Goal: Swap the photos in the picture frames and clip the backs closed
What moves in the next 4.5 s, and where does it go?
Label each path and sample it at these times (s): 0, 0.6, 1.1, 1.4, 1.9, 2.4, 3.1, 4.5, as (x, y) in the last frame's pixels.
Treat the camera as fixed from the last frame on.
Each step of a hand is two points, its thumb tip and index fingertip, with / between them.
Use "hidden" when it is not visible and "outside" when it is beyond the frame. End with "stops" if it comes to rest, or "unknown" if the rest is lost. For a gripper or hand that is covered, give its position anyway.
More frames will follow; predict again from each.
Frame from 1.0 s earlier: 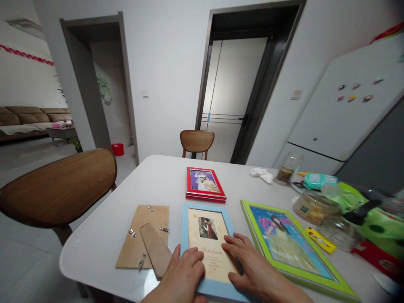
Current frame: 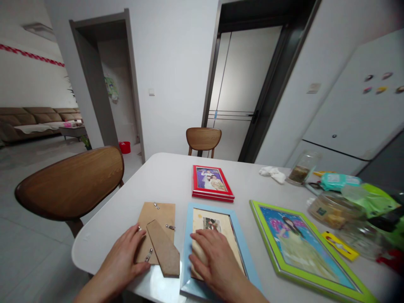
light blue picture frame: (217, 248) (216, 248) (216, 248) (215, 247) (213, 243) (212, 241) (214, 241) (211, 240)
brown backing board of blue frame: (157, 234) (154, 227) (215, 247) (215, 246) (213, 242) (213, 240) (213, 241) (210, 240)
pink wedding photo with cream paper back: (218, 236) (216, 247) hidden hidden hidden hidden hidden hidden
left hand: (145, 262)/(147, 234) (148, 259)/(148, 225) (211, 297)/(206, 251) (210, 291)/(205, 267) outside/(199, 278) outside/(199, 277) (210, 299)/(198, 277) (205, 300)/(197, 276)
right hand: (193, 255)/(190, 237) (168, 250)/(163, 226) (236, 274)/(225, 260) (234, 279)/(226, 259) (229, 272)/(221, 255) (222, 277)/(212, 272) (231, 252)/(222, 243) (214, 232)/(211, 233)

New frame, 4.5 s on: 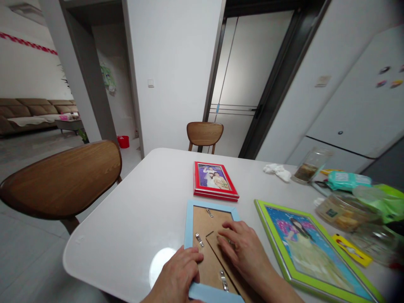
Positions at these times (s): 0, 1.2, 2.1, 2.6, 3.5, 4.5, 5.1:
light blue picture frame: (217, 247) (215, 243) (258, 225) (315, 240) (314, 246) stops
brown backing board of blue frame: (215, 246) (214, 243) (247, 208) hidden hidden hidden hidden
red picture frame for purple photo: (214, 178) (214, 178) (214, 178) (214, 178) (214, 179) (220, 254) (218, 254)
left hand: outside/(200, 286) (201, 278)/(200, 285) (261, 287)/(253, 275) (305, 271)/(288, 236) (209, 205)/(213, 193) (196, 256)/(192, 220) (187, 252)/(187, 225)
right hand: (220, 237)/(216, 237) (210, 209)/(211, 213) (256, 237)/(242, 242) (341, 236)/(331, 236) (240, 197)/(239, 195) unknown

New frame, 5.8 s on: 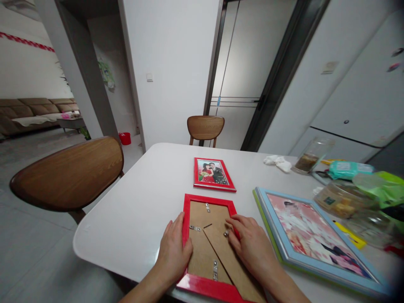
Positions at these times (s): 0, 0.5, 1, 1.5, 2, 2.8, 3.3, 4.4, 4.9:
red picture frame for purple photo: (212, 241) (211, 240) (211, 240) (212, 240) (210, 241) (216, 256) (215, 243) (222, 238) (221, 239)
brown backing board of red frame: (211, 240) (208, 241) (209, 239) (210, 239) (209, 240) (212, 237) (149, 226) (145, 225) (145, 225)
purple wedding photo with cream paper back: hidden hidden hidden hidden hidden hidden (215, 242) (190, 217) (184, 228)
left hand: (186, 237)/(185, 213) (185, 238)/(185, 214) (185, 238)/(185, 213) (185, 239)/(185, 214) (185, 239)/(184, 214) (192, 225)/(191, 221) (137, 216)/(135, 218) (183, 229)/(183, 202) (164, 238)/(164, 220)
right hand: (228, 229)/(222, 223) (197, 223)/(193, 226) (214, 270)/(208, 272) (208, 209)/(206, 207) (208, 213)/(204, 209) (218, 237)/(212, 222) (239, 237)/(238, 218) (242, 223)/(245, 210) (243, 227)/(241, 216)

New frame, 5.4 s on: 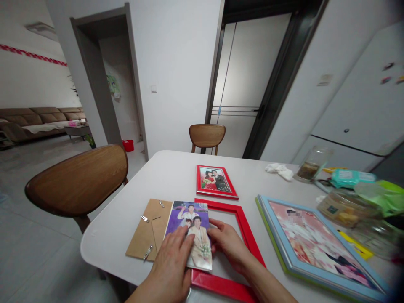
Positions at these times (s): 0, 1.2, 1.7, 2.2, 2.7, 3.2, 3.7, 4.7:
brown backing board of red frame: (152, 229) (152, 229) (152, 229) (152, 229) (157, 227) (153, 228) (211, 233) (223, 237)
purple wedding photo with cream paper back: (191, 232) (227, 243) (232, 243) (227, 241) (222, 243) (224, 243) (224, 243) hidden
left hand: (184, 271)/(195, 237) (209, 278)/(209, 242) (209, 278)/(209, 244) (211, 275)/(212, 249) (160, 254)/(160, 226) (146, 255)/(145, 231) (204, 274)/(201, 231) (222, 278)/(219, 244)
right hand: (206, 228)/(202, 220) (240, 227)/(230, 212) (242, 227)/(231, 214) (236, 222)/(237, 223) (220, 228)/(221, 216) (163, 250)/(162, 226) (238, 260)/(230, 245) (247, 265)/(241, 253)

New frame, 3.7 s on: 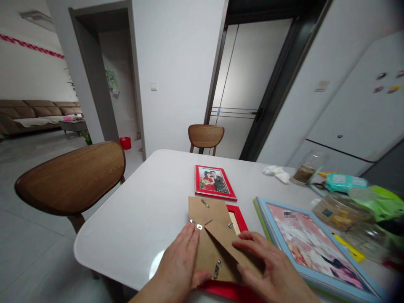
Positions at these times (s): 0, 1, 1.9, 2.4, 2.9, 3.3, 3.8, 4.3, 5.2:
red picture frame for purple photo: (227, 248) (227, 248) (223, 240) stops
brown backing board of red frame: (217, 237) (226, 243) (223, 237) stops
left hand: (203, 277)/(200, 233) (222, 281)/(218, 246) (213, 299)/(209, 275) (213, 295)/(209, 274) (211, 295)/(208, 274) (216, 292)/(208, 274) (212, 296)/(208, 274) (212, 295)/(208, 274) (216, 286)/(212, 263)
right hand: (239, 263)/(230, 248) (246, 268)/(240, 255) (231, 288)/(218, 268) (232, 289)/(220, 275) (240, 246)/(232, 238) (243, 241)/(237, 242) (218, 234)/(209, 232) (209, 229)/(202, 226) (238, 207)/(235, 207)

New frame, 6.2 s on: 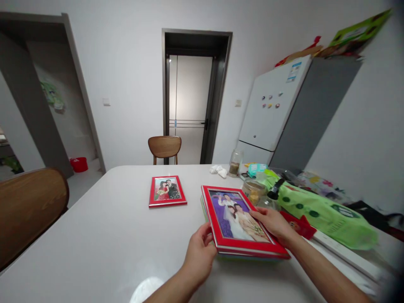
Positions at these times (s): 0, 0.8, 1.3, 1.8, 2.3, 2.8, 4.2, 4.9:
red picture frame with red-dress couple photo: (167, 190) (167, 191) (162, 242) (155, 237) (147, 232) (157, 244) (158, 248) (162, 248)
left hand: (226, 247)/(224, 223) (172, 217)/(167, 201) (167, 283)/(173, 272) unknown

